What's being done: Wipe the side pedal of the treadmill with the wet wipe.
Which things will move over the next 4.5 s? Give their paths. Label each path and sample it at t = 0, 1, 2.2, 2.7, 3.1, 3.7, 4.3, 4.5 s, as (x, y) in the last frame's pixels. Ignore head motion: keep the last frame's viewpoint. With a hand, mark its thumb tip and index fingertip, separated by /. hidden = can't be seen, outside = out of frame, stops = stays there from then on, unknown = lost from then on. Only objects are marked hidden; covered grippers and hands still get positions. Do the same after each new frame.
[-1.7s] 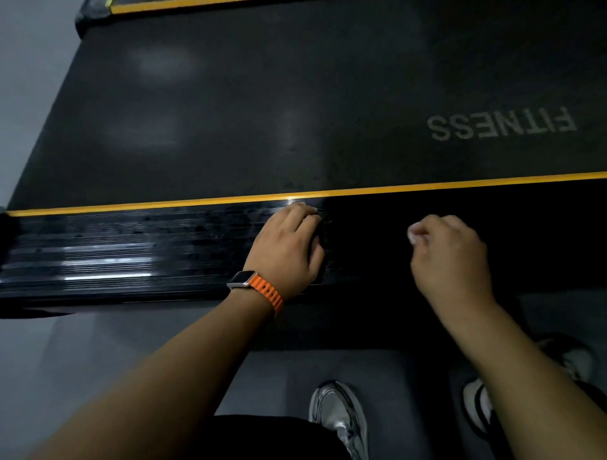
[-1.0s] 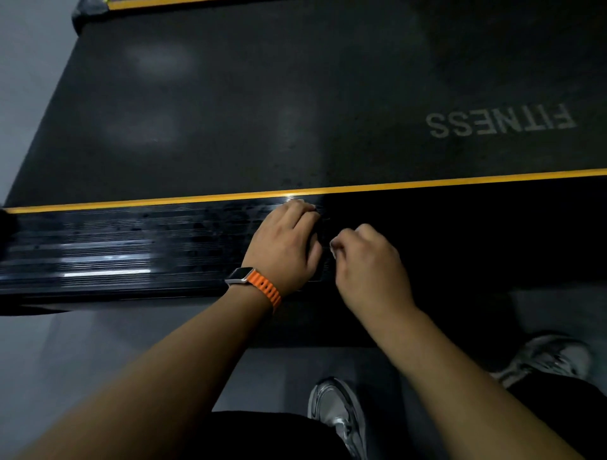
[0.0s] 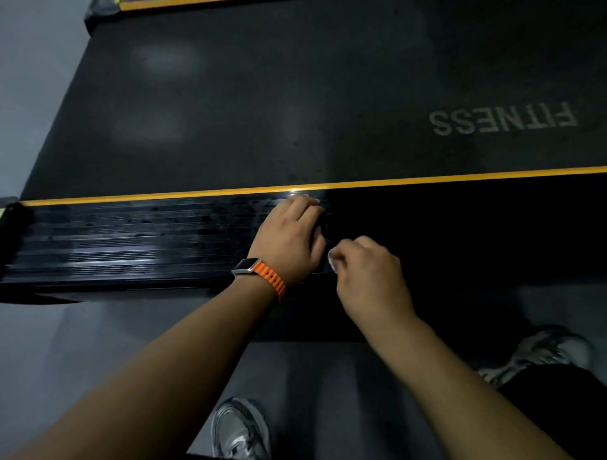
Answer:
crumpled white wet wipe: (333, 261) (297, 258) (325, 232) (312, 223) (334, 217) (289, 210) (300, 204) (359, 199)
left hand: (316, 229)/(316, 214) (277, 230)/(278, 215) stops
right hand: (347, 262)/(340, 260) (315, 260)/(309, 258) (321, 233)/(317, 233) (314, 220)/(311, 220) (333, 212)/(333, 216) (291, 204)/(293, 206) (306, 198)/(306, 201) (362, 196)/(363, 200)

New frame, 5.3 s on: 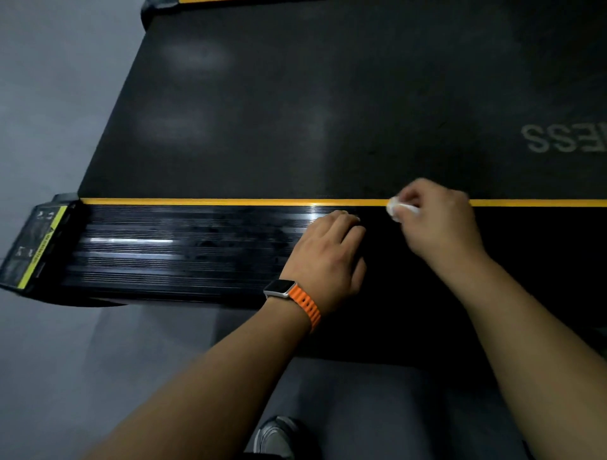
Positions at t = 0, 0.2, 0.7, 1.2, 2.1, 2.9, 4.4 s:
crumpled white wet wipe: (396, 208) (438, 209) (390, 210) (376, 209) (387, 223) (319, 223) (328, 254)
left hand: (359, 255)/(356, 234) (359, 251)/(356, 234) (304, 246)/(304, 226) (299, 248)/(301, 226) (299, 250)/(301, 226) (298, 249)/(301, 227) (297, 251)/(298, 235)
right hand: (395, 205)/(400, 203) (438, 208)/(437, 211) (381, 207)/(383, 208) (377, 207)/(381, 210) (389, 223)/(392, 226) (333, 221)/(339, 222) (330, 257)/(332, 256)

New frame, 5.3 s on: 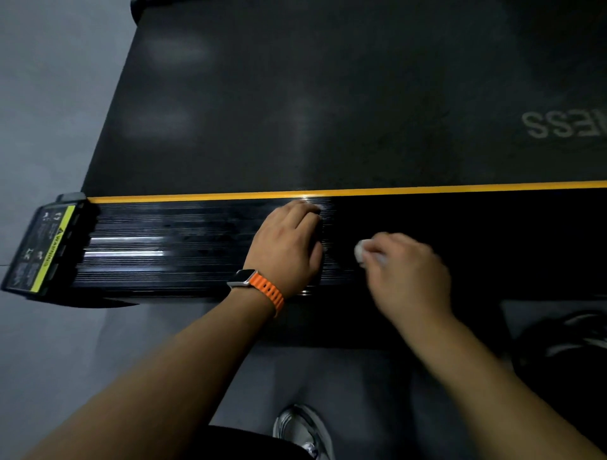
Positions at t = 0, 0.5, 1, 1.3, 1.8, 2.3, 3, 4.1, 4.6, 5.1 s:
crumpled white wet wipe: (363, 252) (341, 265) (395, 267) (410, 269) (292, 273) (269, 270) (348, 267) (282, 235) (277, 234) (268, 233)
left hand: (316, 240)/(315, 223) (314, 240)/(313, 222) (314, 238)/(315, 222) (315, 239)/(315, 223) (261, 239)/(262, 225) (249, 236)/(248, 225) stops
right hand: (357, 259)/(358, 256) (345, 271)/(345, 271) (387, 272)/(386, 273) (417, 271)/(416, 273) (305, 285)/(304, 277) (275, 283)/(276, 279) (342, 271)/(342, 270) (285, 241)/(285, 240) (280, 241)/(279, 238) (270, 244)/(269, 240)

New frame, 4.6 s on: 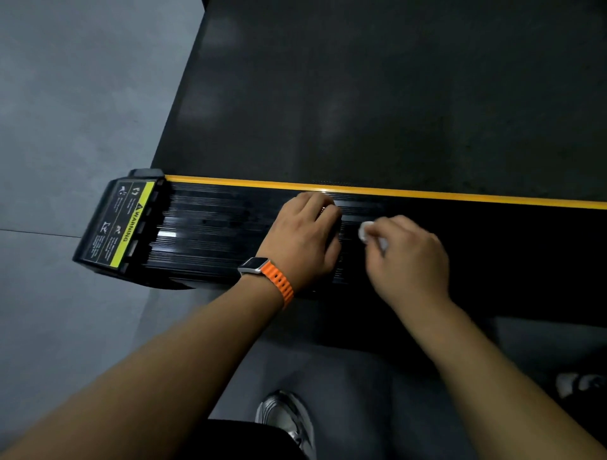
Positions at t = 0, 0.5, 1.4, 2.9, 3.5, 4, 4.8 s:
crumpled white wet wipe: (367, 232) (357, 230) (351, 216) (312, 196) (336, 196) (354, 205) (286, 209)
left hand: (335, 233)/(331, 218) (335, 233)/(331, 218) (335, 233)/(332, 218) (278, 223)/(278, 207) (272, 224)/(272, 208) stops
right hand: (370, 240)/(369, 237) (359, 242)/(357, 238) (362, 222)/(361, 222) (318, 201)/(319, 205) (341, 198)/(343, 200) (361, 211)/(359, 211) (302, 215)/(301, 214)

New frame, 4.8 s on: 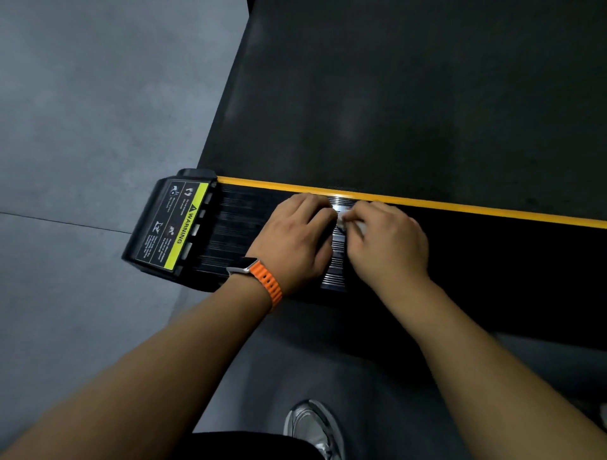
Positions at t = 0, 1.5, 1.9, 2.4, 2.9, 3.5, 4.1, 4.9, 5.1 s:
crumpled white wet wipe: (343, 220) (383, 256) (357, 260) (358, 264) (404, 285) (438, 301) (381, 288) (334, 280) (327, 267)
left hand: (330, 234)/(327, 218) (328, 233)/(327, 219) (329, 235)/(328, 219) (328, 235)/(326, 220) (327, 235)/(326, 219) (328, 235)/(326, 220) (308, 236)/(308, 219) (253, 232)/(257, 205) (256, 233)/(258, 206)
right hand: (361, 227)/(359, 226) (389, 265)/(389, 264) (362, 270)/(361, 267) (377, 279)/(376, 276) (410, 296)/(407, 292) (443, 313)/(441, 309) (388, 298)/(385, 294) (339, 289)/(338, 288) (331, 274)/(332, 276)

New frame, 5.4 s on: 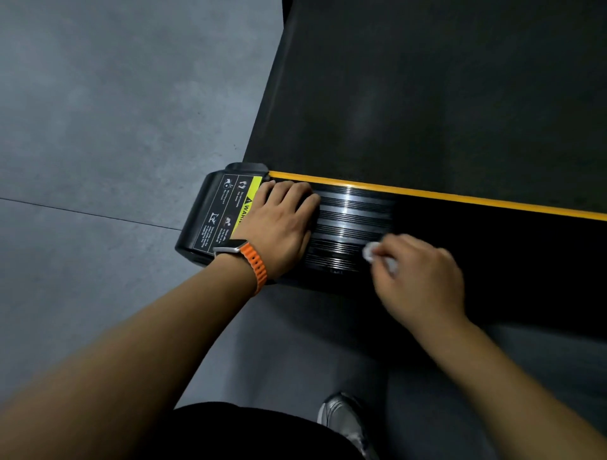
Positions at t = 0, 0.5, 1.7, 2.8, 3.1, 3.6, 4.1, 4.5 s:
crumpled white wet wipe: (373, 252) (394, 244) (360, 211) (341, 196) (378, 196) (390, 197) (337, 196) (321, 192)
left hand: (309, 225)/(309, 200) (309, 226)/(309, 199) (310, 227)/(310, 200) (311, 224)/(311, 200) (310, 223)/(310, 199) (312, 222)/(311, 201) (299, 215)/(295, 203) (274, 212)/(275, 210)
right hand: (389, 262)/(390, 264) (396, 247)/(396, 247) (363, 213)/(362, 214) (351, 197)/(353, 199) (378, 195)/(380, 196) (382, 193)/(388, 189) (337, 193)/(343, 197) (322, 188)/(327, 193)

